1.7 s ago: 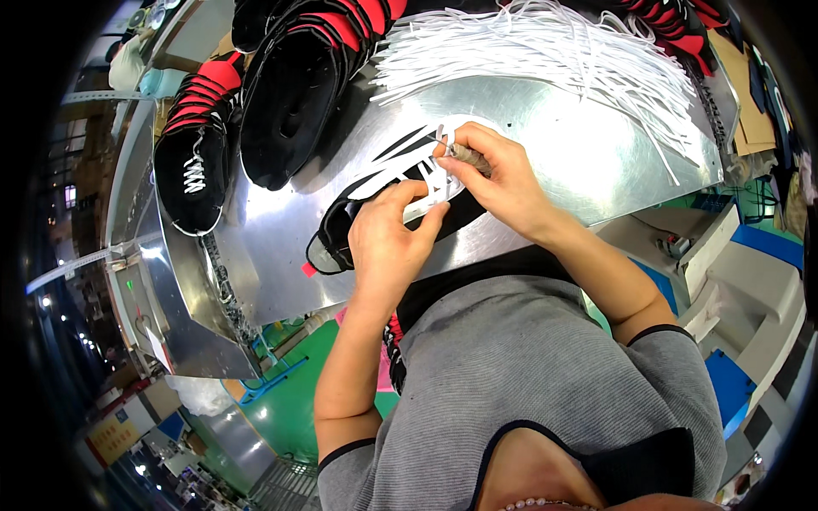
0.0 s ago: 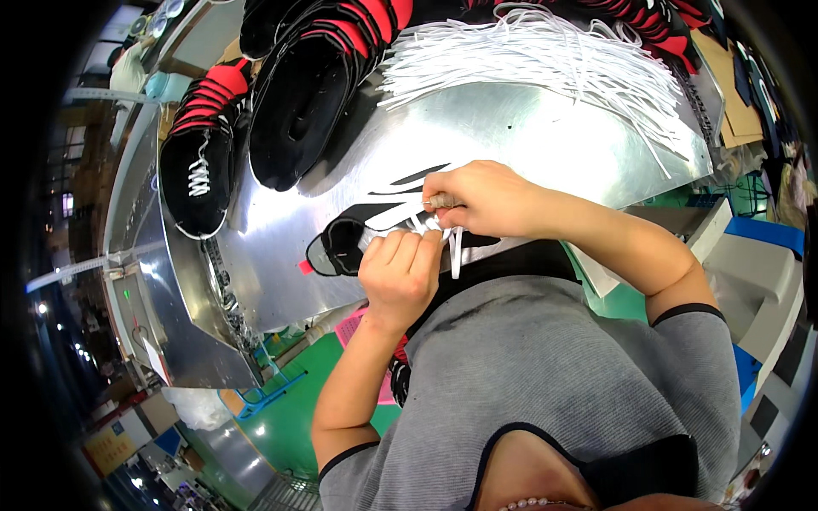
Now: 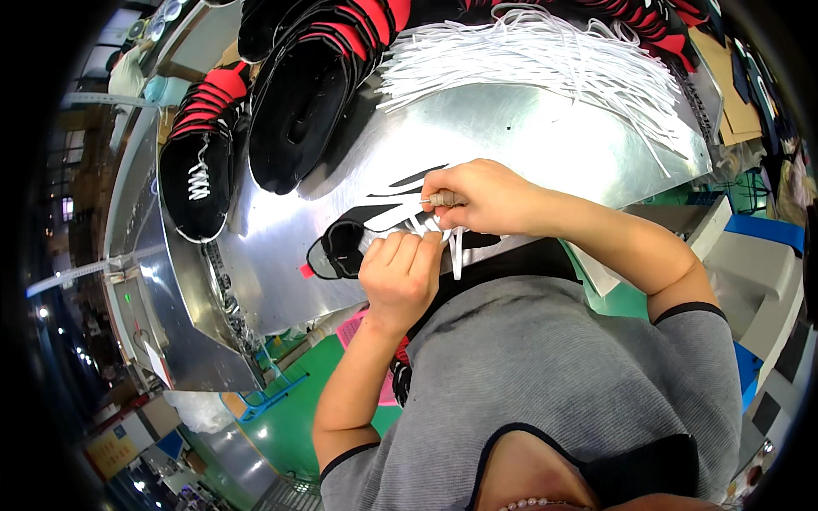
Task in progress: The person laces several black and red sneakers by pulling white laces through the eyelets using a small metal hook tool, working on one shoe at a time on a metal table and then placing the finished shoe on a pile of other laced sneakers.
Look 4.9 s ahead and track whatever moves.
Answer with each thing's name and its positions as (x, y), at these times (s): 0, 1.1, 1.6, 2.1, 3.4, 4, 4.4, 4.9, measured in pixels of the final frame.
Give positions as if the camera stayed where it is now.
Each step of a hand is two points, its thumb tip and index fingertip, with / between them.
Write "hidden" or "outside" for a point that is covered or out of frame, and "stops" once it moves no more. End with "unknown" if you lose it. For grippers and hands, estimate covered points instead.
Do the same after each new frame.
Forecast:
black, white and red sneaker upper: (390, 224) (407, 223) (409, 213) (419, 207) (416, 189) (419, 188) (414, 178) (435, 173)
small metal hook tool: (442, 199) (451, 173) (466, 175) (481, 177) (482, 203) (469, 221) (460, 219) (451, 217)
white shoelace: (445, 234) (448, 220) (444, 225) (453, 200) (445, 184) (446, 179) (438, 172) (432, 173)
left hand: (437, 242)/(435, 237) (435, 211)/(400, 196) (422, 218)/(399, 194) (426, 202)/(398, 173) (429, 236)/(414, 219) (440, 220)/(420, 211) (441, 225)/(424, 215) (425, 223)/(416, 211)
right hand: (442, 223)/(433, 204) (440, 187)/(437, 176) (441, 207)/(444, 194) (450, 189)/(451, 171) (451, 215)/(450, 220) (473, 227)/(478, 221) (464, 222)/(472, 221) (457, 222)/(466, 215)

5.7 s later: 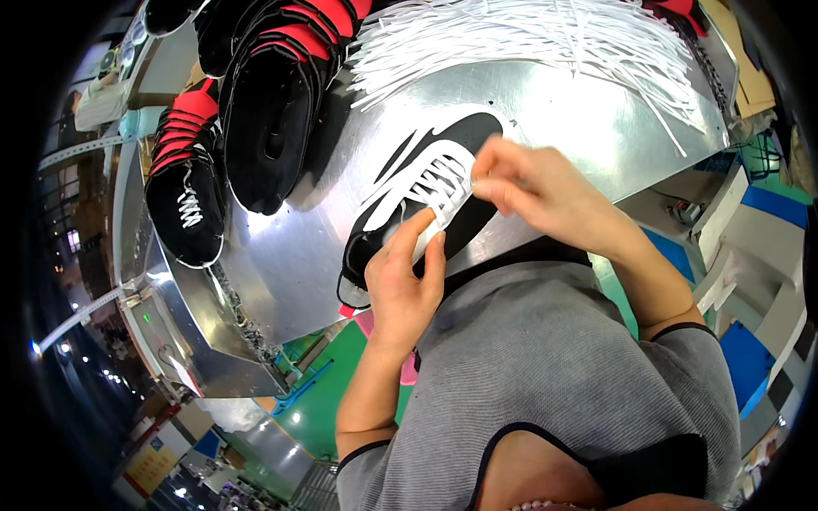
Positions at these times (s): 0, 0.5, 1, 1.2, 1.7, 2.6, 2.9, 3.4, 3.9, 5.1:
black, white and red sneaker upper: (419, 198) (425, 227) (317, 333) (215, 268) (196, 208) (194, 220) stops
black, white and red sneaker upper: (271, 130) (271, 130) (271, 130) (271, 130) (271, 130) (357, 225) (383, 233) (391, 259) (367, 219) (359, 221)
small metal hook tool: (464, 187) (474, 164) (490, 110) hidden hidden hidden hidden hidden (448, 204) hidden
white shoelace: (438, 183) (451, 211) (364, 306) (291, 273) (191, 220) stops
white shoelace: hidden hidden hidden hidden (771, 256) (735, 337) (653, 309) (508, 266) (416, 241) (423, 225)
left hand: (439, 236)/(432, 216) (395, 296)/(368, 295) (263, 378)/(249, 330) (230, 251)/(218, 246) (223, 158)/(209, 162) (470, 247)/(460, 219) (342, 238)/(331, 224) (358, 207)/(382, 195) (389, 215)/(416, 200) (386, 215)/(402, 202)
right hand: (479, 191)/(484, 183) (452, 174)/(455, 145) (490, 155)/(473, 138) (603, 101)/(592, 90) (662, 207)/(704, 214) unknown

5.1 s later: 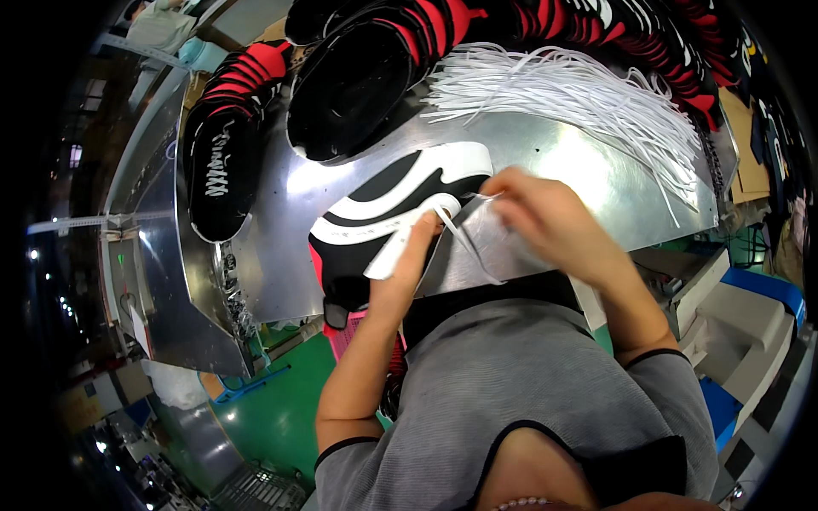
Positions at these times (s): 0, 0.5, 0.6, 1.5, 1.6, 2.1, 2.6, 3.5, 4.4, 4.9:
black, white and red sneaker upper: (394, 220) (417, 202) (413, 203) (416, 221) (419, 216) (422, 202) (423, 202) (414, 229) (409, 236) (418, 222)
small metal hook tool: hidden (520, 138) (528, 167) (488, 188) (477, 173) (476, 207) (459, 213) (511, 178) (509, 191) (525, 174)
white shoelace: (463, 233) (485, 224) (478, 219) (459, 210) (467, 211) (462, 199) (460, 200) (468, 268) (452, 259) (318, 254)
left hand: (425, 219)/(437, 214) (433, 244)/(426, 223) (433, 238)/(424, 225) (422, 239)/(412, 219) (435, 228)/(424, 209) (443, 202)/(431, 208) (440, 218)/(435, 209) (439, 265)/(435, 253) (417, 223)/(415, 218) (187, 307)/(187, 309)
right hand: (494, 210)/(492, 186) (492, 145)/(497, 134) (493, 178)/(493, 167) (456, 202)/(451, 190) (447, 185)/(443, 175) (475, 212)/(482, 199) (464, 215)/(473, 201) (482, 216)/(489, 174) (472, 211)/(491, 188) (497, 184)/(507, 173)

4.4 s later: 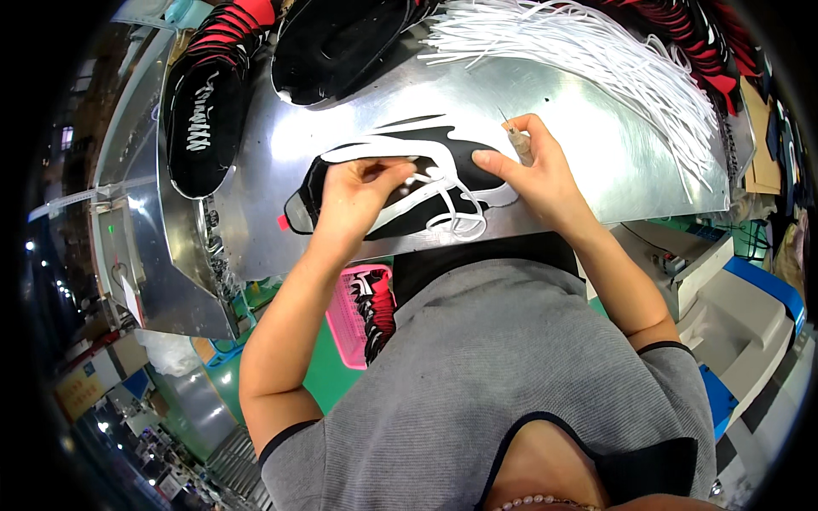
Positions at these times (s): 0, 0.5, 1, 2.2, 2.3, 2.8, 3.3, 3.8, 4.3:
black, white and red sneaker upper: (403, 181) (414, 169) (407, 150) (416, 155) (414, 155) (407, 164) (407, 163) (399, 151) (402, 146)
small metal hook tool: (518, 141) (535, 125) (496, 125) (491, 109) (492, 106) (485, 105) (485, 104) (459, 104) (457, 105)
white shoelace: (450, 211) (307, 205) (440, 166) (316, 152) (301, 156) (257, 212) (467, 200) (458, 162) (463, 160)
left hand: (412, 169)/(411, 163) (169, 266)/(170, 269) (396, 150)/(396, 148) (212, 178)/(213, 174) (201, 191)/(196, 187) (134, 286)/(131, 291) (398, 284)/(407, 257) (426, 125)/(409, 142) (441, 151)/(445, 144)
right hand: (475, 158)/(497, 136) (505, 132)/(516, 122) (467, 131)/(495, 129) (463, 113)/(476, 129) (467, 110)/(478, 126) (463, 107)/(466, 126) (460, 111)/(462, 123) (449, 112)/(453, 107) (448, 110)/(457, 107)

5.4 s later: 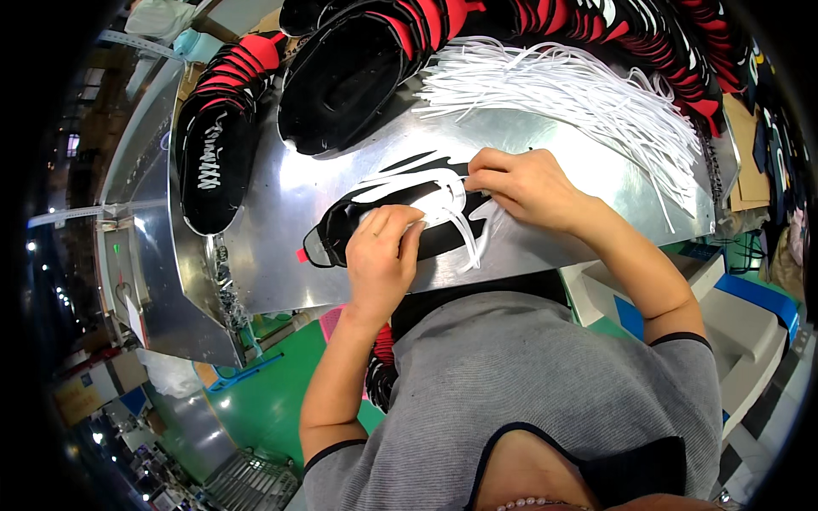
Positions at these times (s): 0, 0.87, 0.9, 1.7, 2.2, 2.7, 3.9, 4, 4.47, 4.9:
black, white and red sneaker upper: (403, 211) (422, 229) (422, 229) (426, 223) (433, 236) (427, 235) (427, 227) (425, 224) (428, 210) (424, 230)
small metal hook tool: (465, 178) (518, 179) (531, 161) (538, 123) (497, 223) (472, 228) hidden hidden hidden hidden
white shoelace: (460, 224) (481, 237) (481, 233) (484, 222) (472, 246) (466, 256) (454, 244) (456, 230) (469, 222) (360, 257)
left hand: (419, 225)/(415, 218) (437, 195)/(445, 217) (437, 198)/(443, 214) (434, 217)/(439, 222) (416, 212)/(447, 236) (438, 220)/(437, 235) (427, 213)/(435, 222) (419, 210)/(424, 213) (447, 203)/(438, 190) (243, 389)/(229, 379)
right hand: (482, 196)/(469, 190) (514, 197)/(482, 187) (515, 190)/(479, 177) (497, 143)/(488, 147) (467, 230)/(466, 237) (451, 233)/(457, 245) (451, 216)/(456, 204) (458, 203)/(463, 190) (462, 160)/(459, 155) (451, 162)/(457, 156)

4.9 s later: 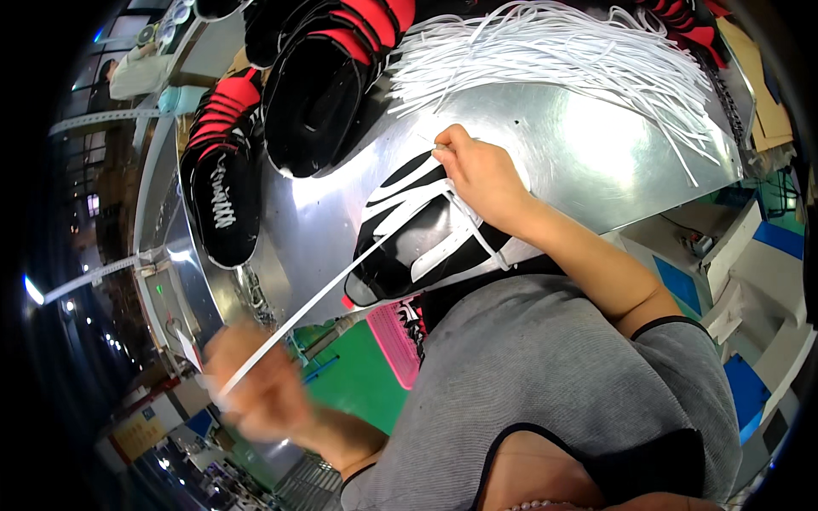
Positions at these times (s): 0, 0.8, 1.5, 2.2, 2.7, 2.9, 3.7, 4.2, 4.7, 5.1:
black, white and red sneaker upper: (422, 227) (429, 216) (434, 229) (432, 247) (426, 256) (425, 255) (422, 242) (432, 228) (436, 219) (397, 200)
small metal hook tool: hidden (479, 230) (514, 212) (465, 235) (445, 214) (458, 209) (491, 184) (511, 169) (502, 186) (495, 199)
white shoelace: (345, 275) (471, 231) (478, 222) (475, 263) (465, 258) (465, 253) (459, 249) (461, 219) (479, 217) (448, 198)
left hand: (255, 404)/(248, 397) (454, 234)/(432, 227) (459, 257)/(444, 253) (464, 274)/(456, 276) (448, 249)/(406, 224) (442, 241)/(415, 229) (430, 244)/(408, 215) (418, 252)/(395, 223) (455, 228)/(442, 214) (447, 235)/(445, 224)
right hand: (433, 155)/(440, 146) (485, 235)/(489, 229) (496, 232)/(493, 211) (460, 248)/(445, 233) (432, 236)/(428, 229) (442, 228)/(436, 216) (451, 232)/(456, 216) (485, 185)/(496, 176) (516, 279)/(514, 273) (473, 214)/(481, 211)

